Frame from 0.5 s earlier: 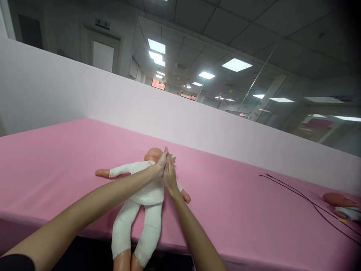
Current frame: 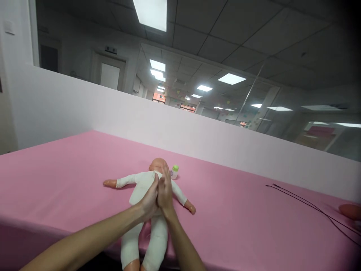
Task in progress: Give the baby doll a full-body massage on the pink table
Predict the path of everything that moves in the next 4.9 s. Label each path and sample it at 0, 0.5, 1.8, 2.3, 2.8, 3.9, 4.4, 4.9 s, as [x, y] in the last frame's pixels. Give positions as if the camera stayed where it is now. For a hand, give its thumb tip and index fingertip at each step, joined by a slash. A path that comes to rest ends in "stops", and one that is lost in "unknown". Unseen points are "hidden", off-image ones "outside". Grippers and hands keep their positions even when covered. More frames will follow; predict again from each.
right hand: [161, 175]/[163, 164] [155, 178]/[158, 171] [156, 189]/[153, 191] [156, 197]/[153, 198] [158, 206]/[153, 208] [165, 198]/[160, 202] [164, 204]/[161, 197] [154, 212]/[165, 195]

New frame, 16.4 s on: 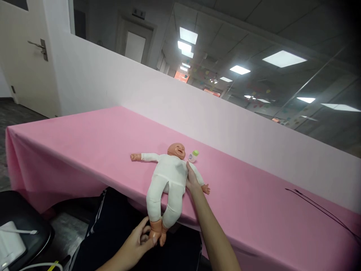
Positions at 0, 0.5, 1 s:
left hand: [157, 237]/[160, 217] [166, 230]/[164, 224] [175, 226]/[172, 227]
right hand: [185, 159]/[178, 163] [185, 185]/[187, 176] [182, 188]/[182, 181]

